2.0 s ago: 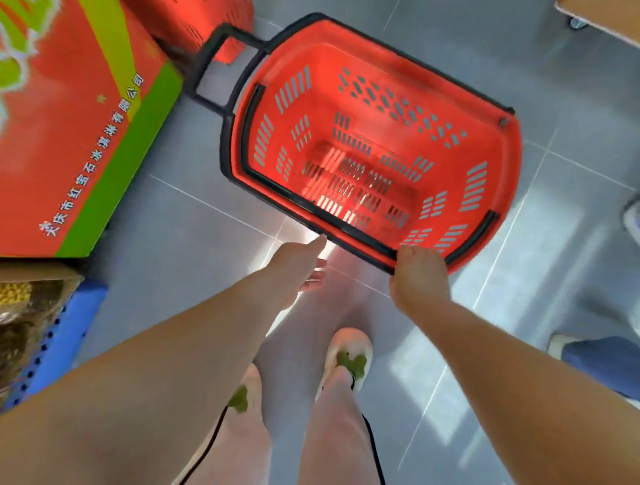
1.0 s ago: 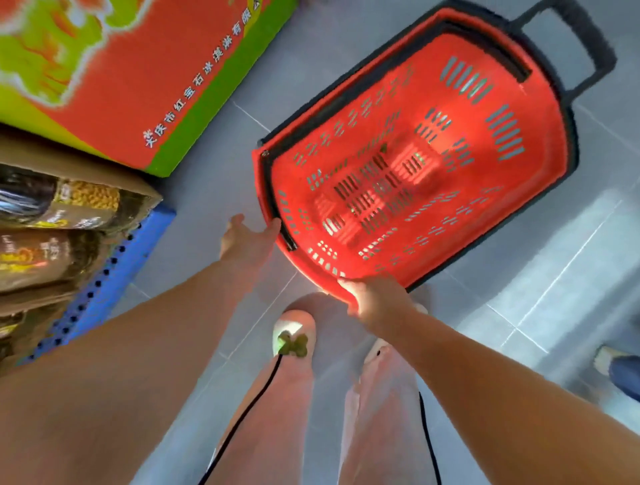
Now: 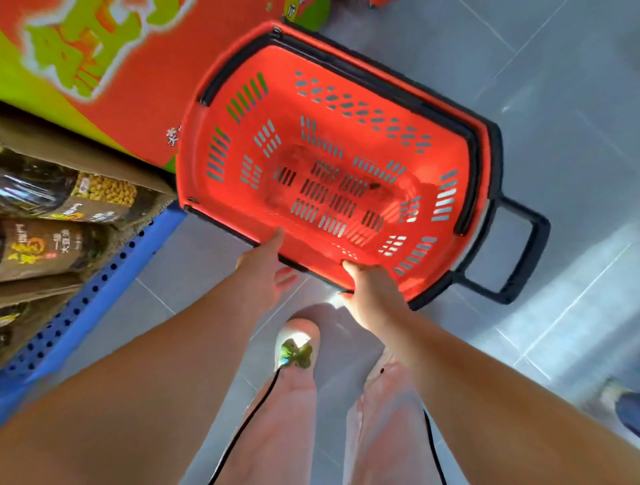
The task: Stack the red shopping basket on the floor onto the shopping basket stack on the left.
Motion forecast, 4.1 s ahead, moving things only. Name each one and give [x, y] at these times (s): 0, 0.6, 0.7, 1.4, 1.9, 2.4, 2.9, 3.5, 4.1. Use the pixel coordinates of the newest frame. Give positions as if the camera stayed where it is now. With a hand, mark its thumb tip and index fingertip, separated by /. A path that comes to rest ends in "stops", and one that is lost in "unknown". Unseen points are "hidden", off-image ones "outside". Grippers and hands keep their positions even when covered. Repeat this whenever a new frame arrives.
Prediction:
red shopping basket with black handles: [338, 170] [330, 181] [333, 197] hidden hidden hidden hidden hidden hidden
left hand: [285, 229]/[283, 244] [298, 252]/[293, 239] [292, 250]/[289, 238] unknown
right hand: [333, 293]/[340, 260] [448, 242]/[452, 243] [457, 247]/[461, 248] unknown

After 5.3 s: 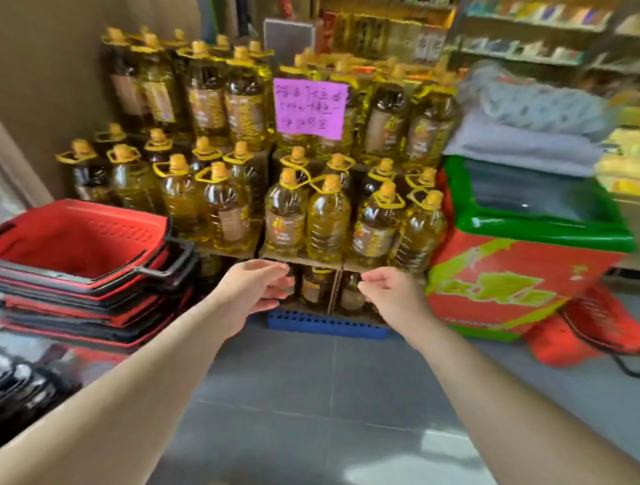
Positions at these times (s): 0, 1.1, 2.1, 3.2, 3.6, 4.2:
red shopping basket with black handles: [585, 328] [585, 328] [585, 328] [616, 365] [638, 380] [625, 383]
left hand: [287, 266]/[288, 269] outside outside [612, 352]/[609, 352] outside outside
right hand: [356, 283]/[358, 278] outside outside outside outside outside

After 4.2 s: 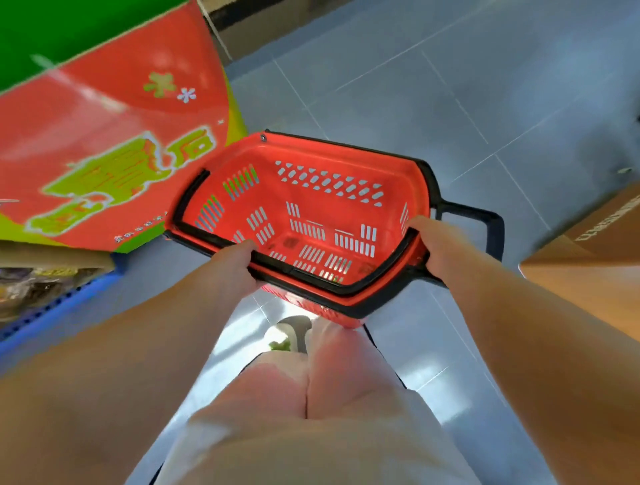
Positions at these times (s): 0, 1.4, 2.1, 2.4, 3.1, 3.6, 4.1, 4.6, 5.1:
red shopping basket with black handles: [302, 225] outside hidden hidden hidden hidden hidden hidden hidden
left hand: [264, 251]/[262, 251] outside unknown
right hand: [403, 222]/[404, 227] outside unknown

